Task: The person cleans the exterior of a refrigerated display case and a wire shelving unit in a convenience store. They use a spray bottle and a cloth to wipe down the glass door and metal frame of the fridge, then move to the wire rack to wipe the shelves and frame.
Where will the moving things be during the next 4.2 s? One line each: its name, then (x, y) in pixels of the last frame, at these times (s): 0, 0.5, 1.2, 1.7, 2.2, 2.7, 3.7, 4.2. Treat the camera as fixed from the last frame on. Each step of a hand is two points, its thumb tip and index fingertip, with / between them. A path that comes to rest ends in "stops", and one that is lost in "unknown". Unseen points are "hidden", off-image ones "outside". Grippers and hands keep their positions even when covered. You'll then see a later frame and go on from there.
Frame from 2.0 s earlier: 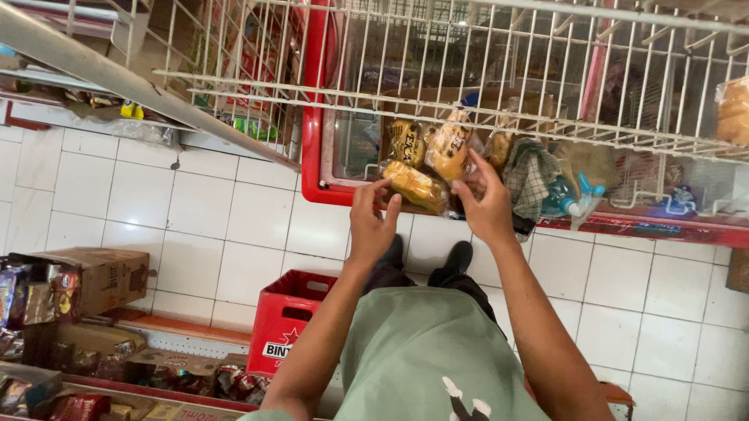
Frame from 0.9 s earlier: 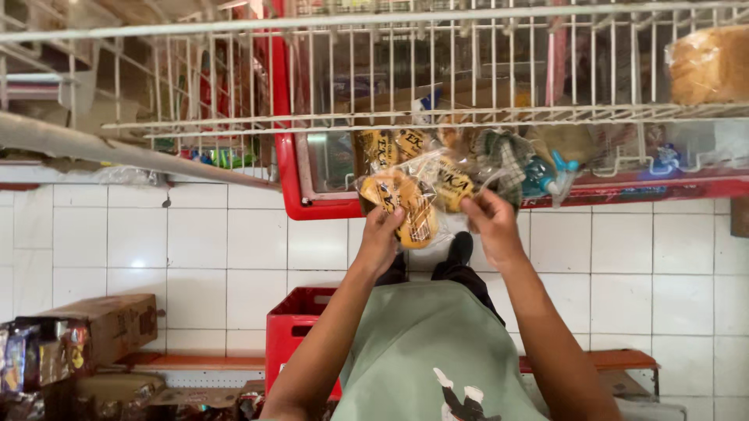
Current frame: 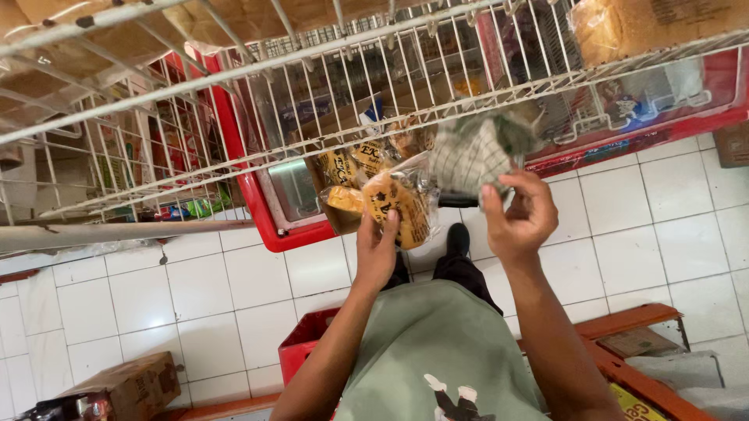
green checkered cloth: (477, 152) (455, 198) (477, 212) (474, 199) (479, 213) (556, 235) outside outside
wrapped golden EKA bun: (396, 207) (414, 194) (387, 226) (401, 192) (408, 192) (468, 164) outside outside
wrapped pale EKA bun: hidden hidden (441, 224) (435, 197) (441, 216) (528, 185) hidden outside
left hand: (392, 213)/(389, 194) (414, 213)/(423, 197) (361, 219)/(393, 207) (415, 209)/(405, 183) (411, 210)/(414, 187) (479, 187)/(469, 157) outside outside
right hand: (488, 185)/(508, 170) (427, 237)/(424, 212) (450, 226)/(462, 183) (444, 232)/(447, 202) (470, 229)/(486, 195) (525, 231)/(568, 214) unknown

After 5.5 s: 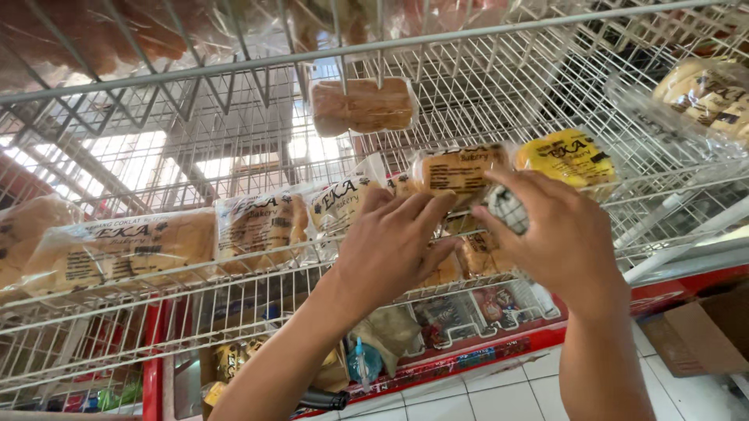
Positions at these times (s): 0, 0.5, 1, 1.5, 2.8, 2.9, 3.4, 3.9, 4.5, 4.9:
green checkered cloth: (508, 208) (520, 230) (345, 383) (311, 407) (321, 370) (315, 373) (290, 418) outside (248, 399) (257, 384)
wrapped brown EKA bun: (288, 337) (288, 337) (288, 337) (288, 337) (269, 348) (258, 352) (209, 396) (216, 420) (207, 420) outside
wrapped pale EKA bun: hidden hidden (313, 352) (313, 352) (287, 358) (278, 359) (238, 401) (235, 399) (231, 396) (229, 394)
black barcode scanner: (318, 400) (318, 400) (318, 400) (302, 388) (258, 396) stops
left hand: (460, 242)/(450, 198) (452, 234)/(441, 194) (315, 407)/(304, 380) outside/(243, 413) (234, 410)/(231, 395) (222, 411)/(214, 393) (208, 418)/(213, 396) outside/(220, 418) outside/(214, 418) outside/(209, 415)
right hand: (478, 210)/(495, 170) (486, 219)/(523, 185) (316, 386)/(317, 367) (287, 416)/(287, 387) (288, 359)/(306, 345) (279, 366)/(298, 349) (245, 405)/(259, 386) (248, 391)/(259, 376) outside/(211, 385) outside/(216, 380)

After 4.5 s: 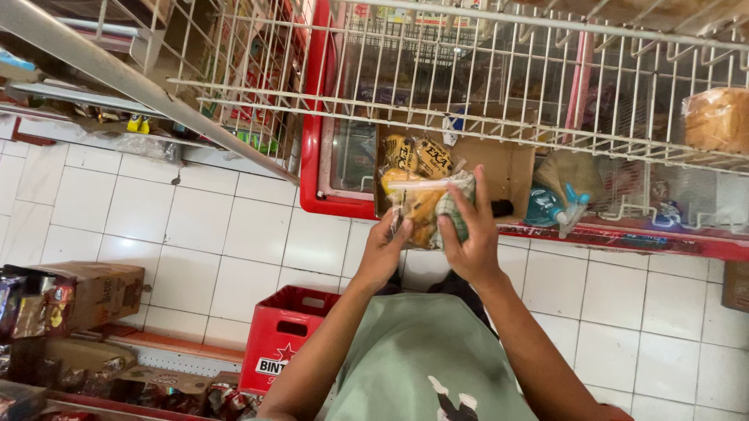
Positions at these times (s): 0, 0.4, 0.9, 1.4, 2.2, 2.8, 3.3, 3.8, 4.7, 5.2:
green checkered cloth: (455, 205) (477, 194) (498, 195) (451, 229) (502, 199) stops
wrapped brown EKA bun: (415, 210) (410, 215) (371, 201) (352, 206) (441, 225) (568, 218) outside outside outside outside
wrapped pale EKA bun: (450, 197) (445, 194) (413, 212) (375, 243) (463, 262) (645, 242) outside outside outside outside
left hand: (409, 223)/(417, 210) (385, 213)/(415, 205) (374, 205)/(399, 201) (346, 207)/(382, 201) (424, 215)/(441, 223) (547, 218)/(552, 206) outside outside outside outside
right hand: (442, 216)/(452, 182) (452, 222)/(481, 181) (502, 207)/(520, 171) (458, 238)/(468, 205) (506, 212)/(500, 201) (682, 269)/(697, 244) outside outside outside outside

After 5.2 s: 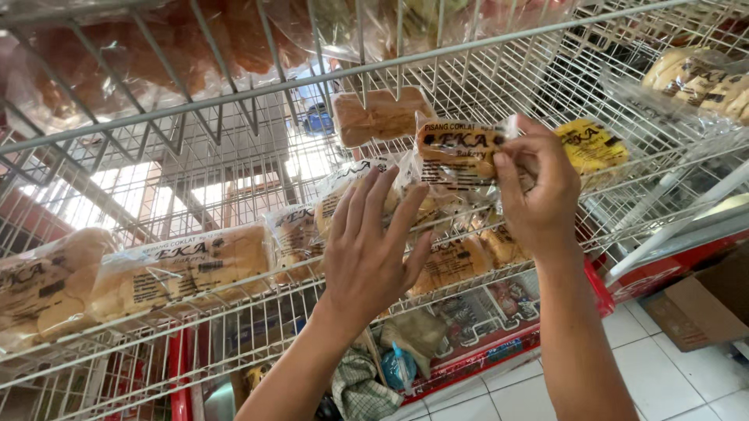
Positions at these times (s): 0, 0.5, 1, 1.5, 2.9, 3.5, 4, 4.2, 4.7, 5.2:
wrapped brown EKA bun: (460, 156) (461, 165) (448, 169) hidden hidden hidden hidden hidden hidden hidden
wrapped pale EKA bun: (295, 374) (295, 374) (295, 374) (295, 374) (289, 379) (289, 372) (298, 389) (301, 386) (289, 412) outside
wrapped golden EKA bun: (263, 382) (263, 382) (263, 382) (263, 382) (256, 392) (265, 392) (265, 394) (262, 388) outside outside
left hand: (432, 231)/(418, 184) (437, 236)/(425, 187) (419, 306)/(426, 300) outside (270, 402)/(268, 391) (257, 406)/(259, 396) (274, 400)/(261, 389) (267, 400)/(259, 395) outside/(238, 412) outside/(283, 411)
right hand: (500, 156)/(516, 139) (502, 181)/(497, 175) (460, 283)/(461, 266) (333, 416)/(332, 405) (303, 396)/(305, 378) (292, 379)/(305, 357) (307, 400)/(314, 378) (311, 398)/(319, 380) outside/(323, 394) (340, 417)/(349, 396)

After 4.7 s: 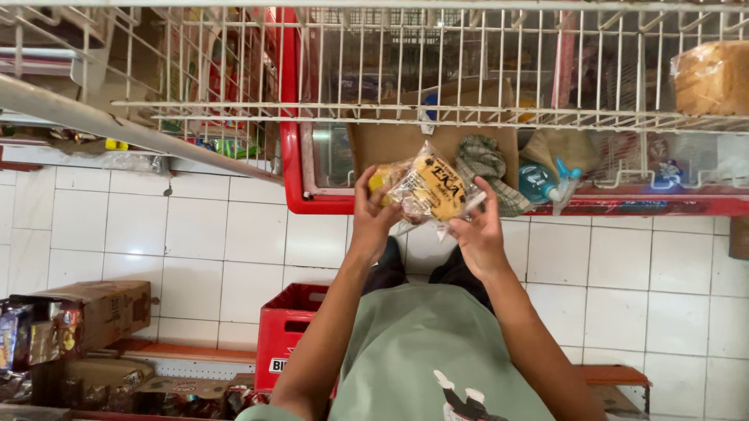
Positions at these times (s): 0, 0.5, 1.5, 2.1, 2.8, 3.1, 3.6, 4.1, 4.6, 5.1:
green checkered cloth: (489, 170) (489, 170) (495, 196) (486, 220) (521, 211) (489, 213) (459, 212) (494, 183) (501, 187) (501, 187)
wrapped pale EKA bun: (438, 187) (443, 203) (455, 209) (460, 212) (493, 197) (463, 199) (471, 182) (421, 198) (505, 199) outside
wrapped golden EKA bun: (396, 191) (416, 202) (428, 202) (427, 199) (408, 201) (439, 215) (421, 202) (377, 206) (449, 216) (656, 219)
left hand: (398, 205)/(375, 167) (430, 209)/(418, 182) (434, 211)/(431, 183) (432, 213)/(429, 190) (384, 191)/(414, 181) (420, 200)/(447, 194) (419, 198)/(439, 187) (374, 202)/(398, 196) (447, 199)/(469, 200) (614, 178)/(658, 170)
right hand: (455, 224)/(479, 183) (475, 209)/(489, 192) (497, 210)/(529, 184) (462, 228)/(492, 191) (496, 210)/(525, 181) (471, 216)/(485, 185) (431, 245)/(437, 209) (505, 207)/(513, 188) (502, 230)/(514, 197) (736, 219)/outside

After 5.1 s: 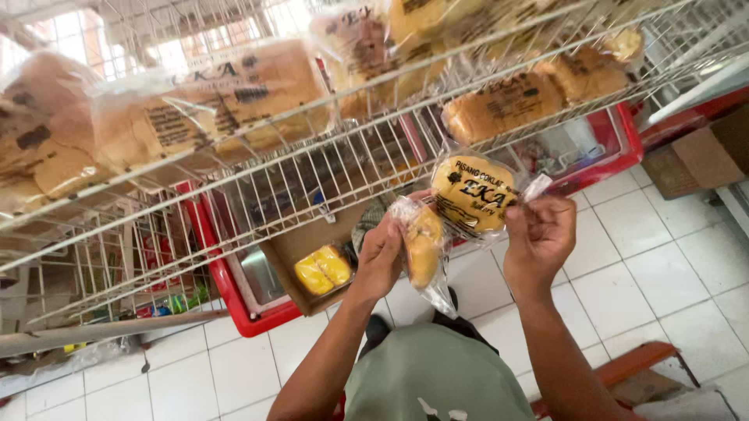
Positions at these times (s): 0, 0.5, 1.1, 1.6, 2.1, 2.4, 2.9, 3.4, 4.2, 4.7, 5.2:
green checkered cloth: (372, 218) (372, 218) (372, 218) (372, 218) (372, 218) (372, 218) (372, 218) (372, 218) (372, 218) (372, 218) (357, 239)
wrapped pale EKA bun: (475, 193) (539, 90) outside outside outside outside outside hidden hidden hidden hidden
wrapped golden EKA bun: (423, 243) (392, 216) (420, 172) (623, 128) outside outside outside hidden hidden hidden hidden
wrapped bright yellow cake: (323, 269) (323, 269) (323, 269) (323, 269) (323, 269) (323, 269) (323, 269) (323, 269) (334, 262) (340, 292) (341, 305)
left hand: (396, 225)/(430, 204) (349, 201)/(370, 184) (376, 182)/(356, 144) (542, 174)/(550, 162) (500, 58)/(481, 3) (490, 53)/outside (504, 67)/outside (354, 284)/(350, 281) (330, 311)/(319, 304) (326, 307)/(328, 287) (282, 344)/(315, 297)
right hand: (513, 209)/(533, 208) (545, 125)/(587, 82) (466, 17)/outside (741, 208)/(662, 84) outside outside (549, 23)/outside (366, 266)/(363, 265) (344, 263)/(349, 262) (361, 296)/(367, 286) (361, 259)/(361, 240)

